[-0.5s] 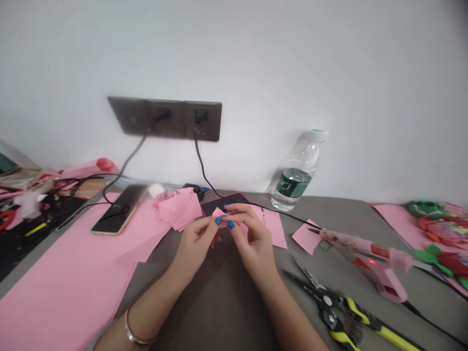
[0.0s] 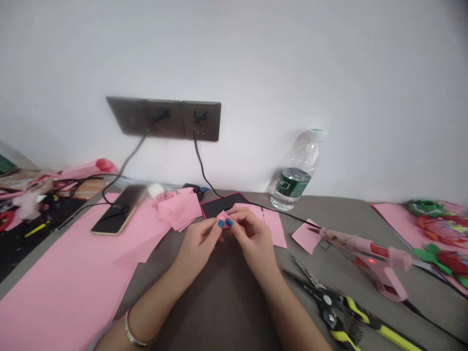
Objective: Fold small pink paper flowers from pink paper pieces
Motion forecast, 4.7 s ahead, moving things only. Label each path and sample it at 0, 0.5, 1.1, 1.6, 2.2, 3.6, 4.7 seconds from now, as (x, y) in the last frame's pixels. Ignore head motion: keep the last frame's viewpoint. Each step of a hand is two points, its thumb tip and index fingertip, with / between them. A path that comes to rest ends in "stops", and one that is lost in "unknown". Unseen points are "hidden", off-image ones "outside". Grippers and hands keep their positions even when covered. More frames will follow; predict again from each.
small folded pink paper piece: (223, 218) (220, 217) (223, 228) (222, 223) (226, 229) (225, 221) (222, 221)
left hand: (224, 220)/(226, 237) (221, 216)/(222, 223) (226, 225)/(221, 233) (226, 220)/(222, 230) (229, 228)/(224, 231) (223, 218)/(221, 225) (223, 218)/(220, 222)
right hand: (228, 219)/(227, 223) (227, 220)/(227, 222) (228, 226)/(228, 232) (225, 226)/(224, 231) (226, 237)/(231, 237) (230, 217)/(232, 218) (228, 226)/(219, 231)

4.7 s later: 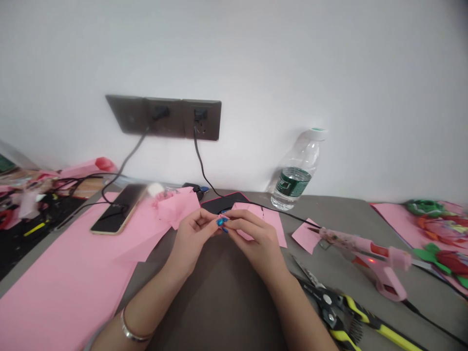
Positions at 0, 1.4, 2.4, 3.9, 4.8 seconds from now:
left hand: (223, 218)/(220, 222) (225, 227)/(213, 225) (231, 226)/(217, 224) (227, 224)/(218, 215) (223, 224)/(226, 229)
right hand: (228, 226)/(219, 231) (226, 223)/(226, 228) (228, 224)/(227, 225) (229, 220)/(231, 221) (230, 222)/(229, 227)

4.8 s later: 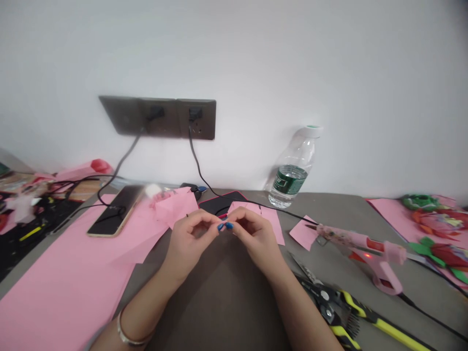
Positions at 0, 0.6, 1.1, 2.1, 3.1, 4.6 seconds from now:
left hand: (221, 223)/(223, 228) (222, 222)/(225, 222) (219, 226)/(228, 217) (221, 229)/(227, 213) (218, 222)/(223, 219) (215, 222)/(219, 225)
right hand: (227, 221)/(226, 226) (229, 215)/(230, 221) (231, 213)/(234, 215) (226, 223)/(226, 204) (228, 222)/(230, 212) (227, 222)/(227, 211)

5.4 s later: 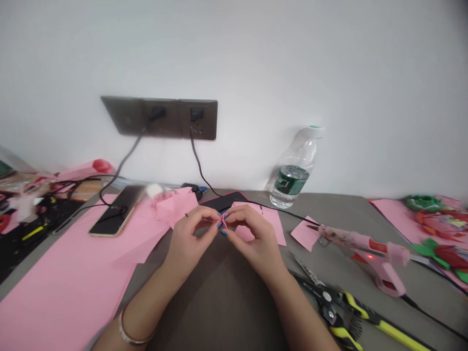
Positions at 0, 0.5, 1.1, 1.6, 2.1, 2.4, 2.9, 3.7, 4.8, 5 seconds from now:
right hand: (225, 226)/(223, 225) (229, 222)/(226, 223) (231, 217)/(239, 215) (227, 219)/(228, 218) (226, 222)/(225, 220) (224, 225)/(223, 220) (226, 223)/(223, 220) (228, 222)/(225, 217) (228, 225)/(222, 223) (228, 224)/(223, 222)

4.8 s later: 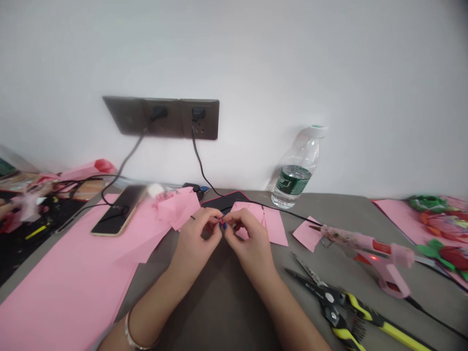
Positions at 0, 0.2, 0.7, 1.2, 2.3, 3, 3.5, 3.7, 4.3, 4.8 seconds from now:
small folded pink paper piece: (222, 221) (223, 222) (222, 220) (223, 220) (223, 231) (227, 230) (226, 228) stops
left hand: (216, 225)/(223, 218) (218, 225)/(224, 218) (220, 225)/(213, 224) (221, 226)/(210, 223) (221, 230)/(213, 225) (223, 230)/(226, 229) (224, 227)/(223, 228) (224, 227)/(224, 230) (224, 225)/(221, 224) (222, 225)/(224, 221)

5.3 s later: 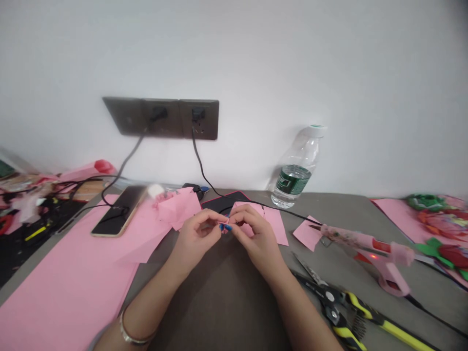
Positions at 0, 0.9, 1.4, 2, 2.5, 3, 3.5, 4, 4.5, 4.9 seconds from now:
left hand: (224, 228)/(228, 224) (223, 225)/(225, 224) (223, 223)/(219, 213) (225, 222)/(224, 220) (225, 223)/(225, 228) (226, 222)/(224, 233) (226, 223)/(223, 234) (222, 220)/(220, 225) stops

